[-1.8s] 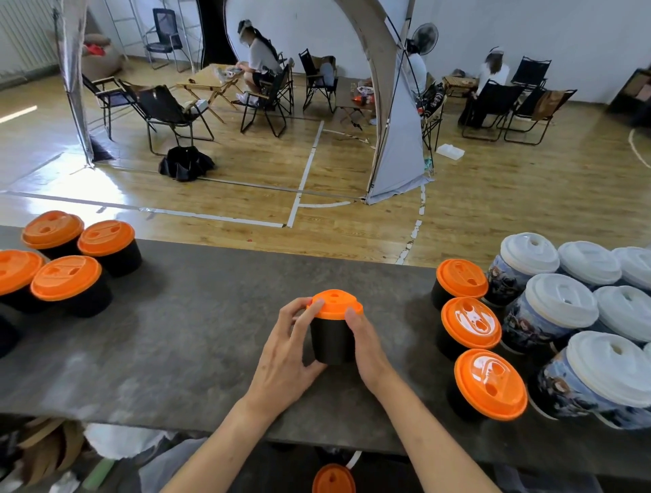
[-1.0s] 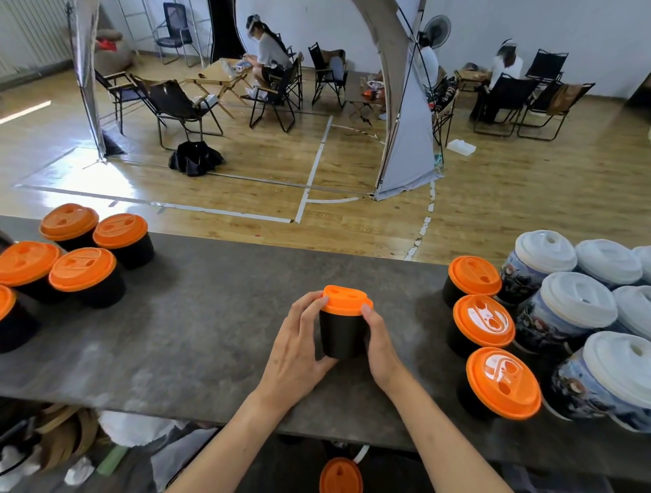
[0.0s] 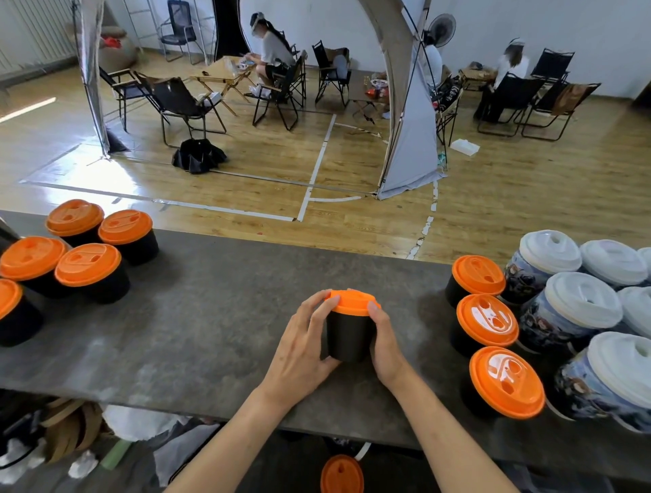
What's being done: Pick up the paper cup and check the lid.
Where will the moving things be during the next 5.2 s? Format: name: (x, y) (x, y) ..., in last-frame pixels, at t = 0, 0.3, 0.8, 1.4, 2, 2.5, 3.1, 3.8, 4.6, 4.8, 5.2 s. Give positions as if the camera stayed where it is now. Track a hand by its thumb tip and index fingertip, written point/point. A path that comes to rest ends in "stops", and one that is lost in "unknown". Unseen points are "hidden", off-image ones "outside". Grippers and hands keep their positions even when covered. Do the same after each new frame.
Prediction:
black paper cup with orange lid: (350, 324) (346, 321) (348, 321) (345, 321) (346, 321) (347, 318) (348, 286) (348, 312) (413, 274) (418, 277) (420, 278)
left hand: (344, 346)/(336, 294) (340, 346)/(333, 292) (344, 345)/(326, 290) (340, 345)/(330, 291) (340, 346)/(326, 294) (344, 345)/(319, 291) (350, 335)/(332, 308) (324, 310)/(327, 291) (434, 288)/(409, 250) (435, 291)/(412, 248) (394, 297)/(373, 264)
right hand: (360, 300)/(343, 296) (359, 301)/(341, 298) (364, 299)/(339, 301) (355, 301)/(343, 298) (353, 305)/(346, 299) (341, 314)/(342, 299) (326, 298)/(364, 264) (328, 342)/(365, 301) (404, 331)/(414, 318) (402, 329)/(410, 318) (393, 330)/(399, 320)

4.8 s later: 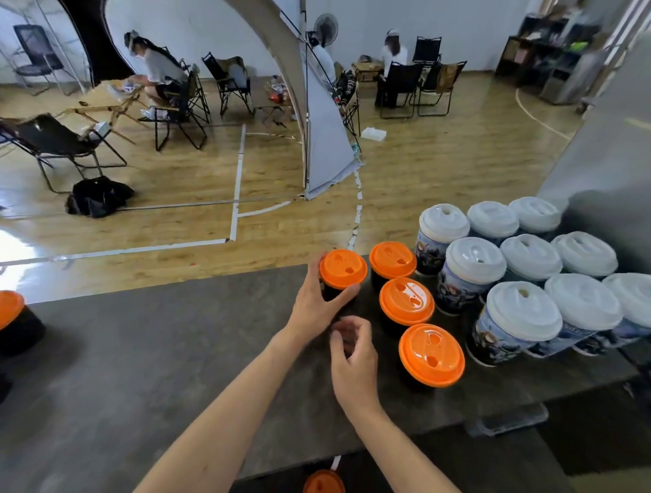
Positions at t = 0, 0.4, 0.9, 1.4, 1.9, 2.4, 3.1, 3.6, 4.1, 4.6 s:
black paper cup with orange lid: outside outside outside outside (155, 352) (258, 325) stops
left hand: (357, 287)/(327, 251) (321, 304)/(294, 276) (104, 401)/(79, 385) outside (171, 365)/(149, 327) (255, 323)/(249, 304) (247, 322)/(251, 306) (243, 318)/(245, 301) (239, 318)/(247, 304) (247, 321)/(243, 301)
right hand: (334, 333)/(338, 321) (326, 338)/(328, 326) (161, 382)/(165, 363) (87, 389)/(87, 367) (159, 342)/(166, 326) (269, 313)/(262, 312) (277, 309)/(268, 309) (266, 320)/(263, 308) (268, 319)/(269, 302) (262, 324)/(266, 307)

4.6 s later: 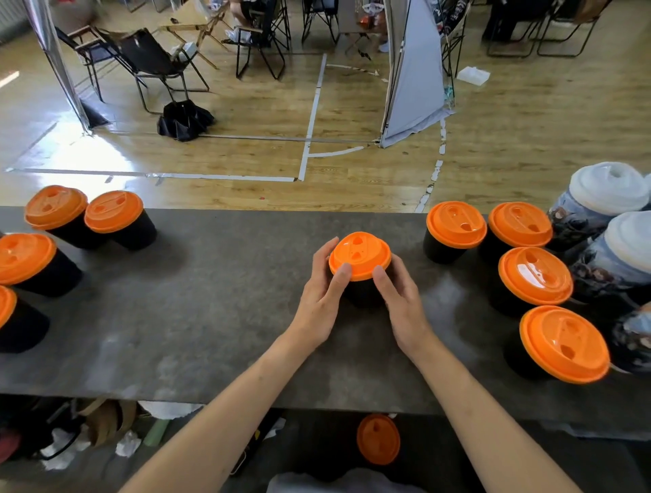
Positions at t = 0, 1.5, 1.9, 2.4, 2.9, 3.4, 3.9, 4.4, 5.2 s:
left hand: (354, 262)/(342, 240) (356, 303)/(349, 249) (357, 305)/(347, 248) (357, 304)/(352, 249) (352, 303)/(355, 253) (355, 297)/(342, 241) (357, 303)/(344, 239) (355, 300)/(346, 242) (350, 298)/(344, 241)
right hand: (368, 268)/(366, 252) (352, 280)/(361, 258) (353, 280)/(361, 259) (343, 289)/(353, 255) (339, 291)/(359, 253) (354, 275)/(358, 255) (356, 271)/(360, 253) (360, 274)/(362, 250) (358, 283)/(367, 257)

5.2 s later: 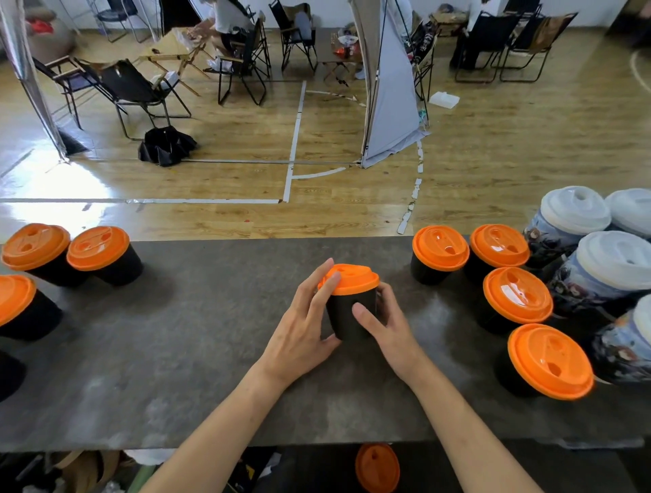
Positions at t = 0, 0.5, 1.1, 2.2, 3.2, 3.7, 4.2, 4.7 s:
black paper cup with orange lid: (351, 300) (344, 298) (352, 271) (449, 313) (453, 307) stops
black paper cup with orange lid: (7, 374) (7, 374) (7, 374) (7, 374) (7, 374) outside (190, 341) (305, 306)
left hand: (343, 325)/(335, 270) (354, 323)/(326, 263) (350, 322)/(323, 264) (349, 325)/(357, 296) (219, 359)/(218, 337) (0, 373)/outside (175, 379)/(136, 310) (283, 294)/(284, 268)
right hand: (351, 312)/(357, 284) (337, 323)/(355, 286) (323, 282)/(365, 227) (416, 328)/(475, 303) (258, 351)/(268, 325) (101, 399)/(99, 378) (165, 339)/(176, 329) (308, 302)/(304, 287)

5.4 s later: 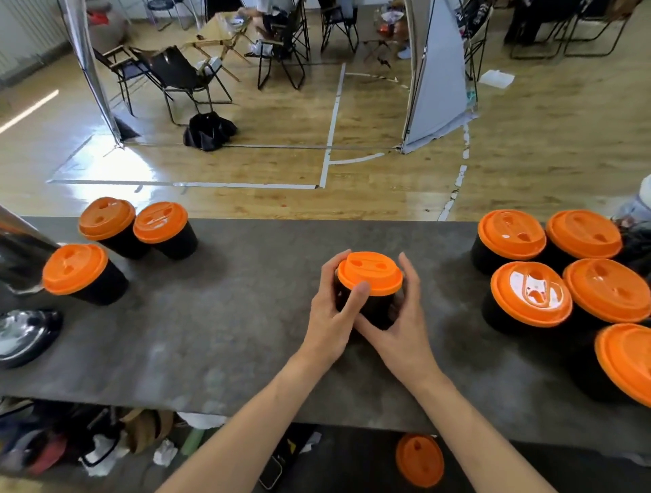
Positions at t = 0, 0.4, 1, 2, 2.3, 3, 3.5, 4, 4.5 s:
black paper cup with orange lid: (369, 288) (368, 290) (366, 289) (361, 281) (370, 280) (379, 289) (385, 295) stops
left hand: (365, 273)/(350, 255) (343, 269)/(359, 265) (351, 269)/(349, 259) (344, 267)/(344, 255) (344, 266)/(341, 247) (381, 315)/(352, 255) (378, 318)/(361, 268) (383, 318)/(358, 263) (386, 319)/(353, 268)
right hand: (346, 313)/(393, 256) (343, 320)/(384, 267) (340, 317)/(375, 270) (343, 313)/(387, 253) (355, 303)/(397, 251) (380, 291)/(382, 259) (372, 295)/(396, 266) (380, 291)/(391, 265) (377, 296)/(397, 262)

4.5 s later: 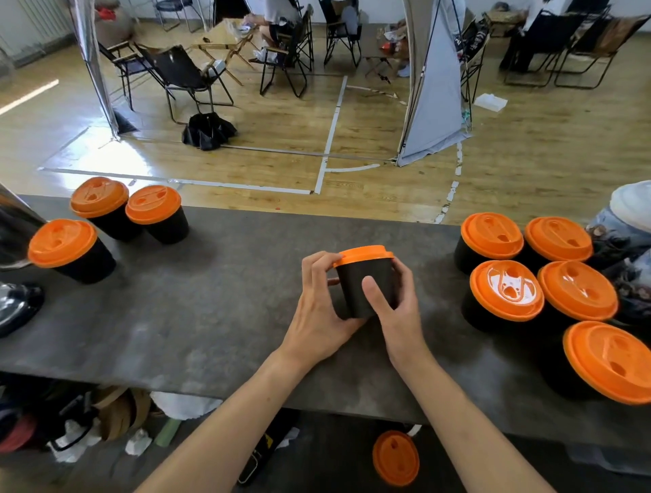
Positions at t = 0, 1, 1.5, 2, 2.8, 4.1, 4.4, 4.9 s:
right hand: (360, 282)/(382, 254) (365, 280)/(387, 251) (366, 276)/(382, 253) (374, 273)/(387, 249) (362, 280)/(387, 253) (362, 277)/(385, 253) (373, 278)/(386, 251) (361, 287)/(386, 258)

